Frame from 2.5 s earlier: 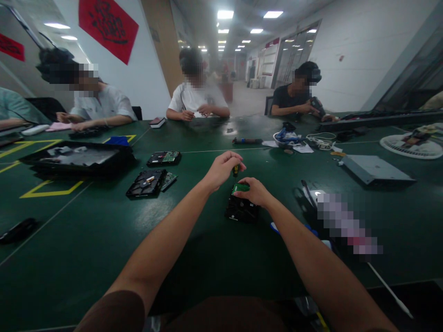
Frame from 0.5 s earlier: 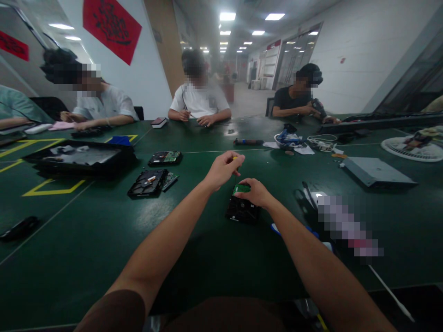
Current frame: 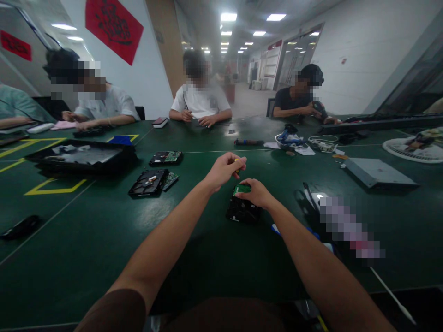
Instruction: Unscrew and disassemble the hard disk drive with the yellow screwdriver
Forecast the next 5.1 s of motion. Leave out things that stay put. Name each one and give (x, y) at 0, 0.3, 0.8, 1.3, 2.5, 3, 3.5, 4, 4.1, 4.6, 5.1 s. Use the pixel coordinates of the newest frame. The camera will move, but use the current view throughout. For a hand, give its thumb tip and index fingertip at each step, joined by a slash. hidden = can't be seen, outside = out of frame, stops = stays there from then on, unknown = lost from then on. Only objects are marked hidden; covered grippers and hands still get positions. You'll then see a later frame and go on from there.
yellow and black screwdriver: (236, 172) (237, 171) (235, 170) (234, 170) (235, 170) (235, 169) (235, 169) (235, 168) (235, 167) (233, 162) (227, 156)
left hand: (247, 158)/(244, 163) (245, 158)/(246, 162) (239, 157)/(242, 160) (238, 158)/(240, 159) (242, 157)/(242, 161) (241, 158)/(241, 159) (239, 157)/(241, 160) (245, 160)/(243, 161) (246, 161)/(243, 160) (246, 160)/(242, 159) (241, 153)/(238, 153)
right hand: (236, 194)/(240, 185) (236, 194)/(240, 185) (236, 194)/(239, 185) (236, 194)/(239, 185) (236, 194)/(240, 185) (236, 194)/(239, 185) (236, 194)/(239, 184) (235, 194)/(239, 184) (235, 194)/(239, 184) (235, 194)/(239, 184) (241, 181)/(244, 181)

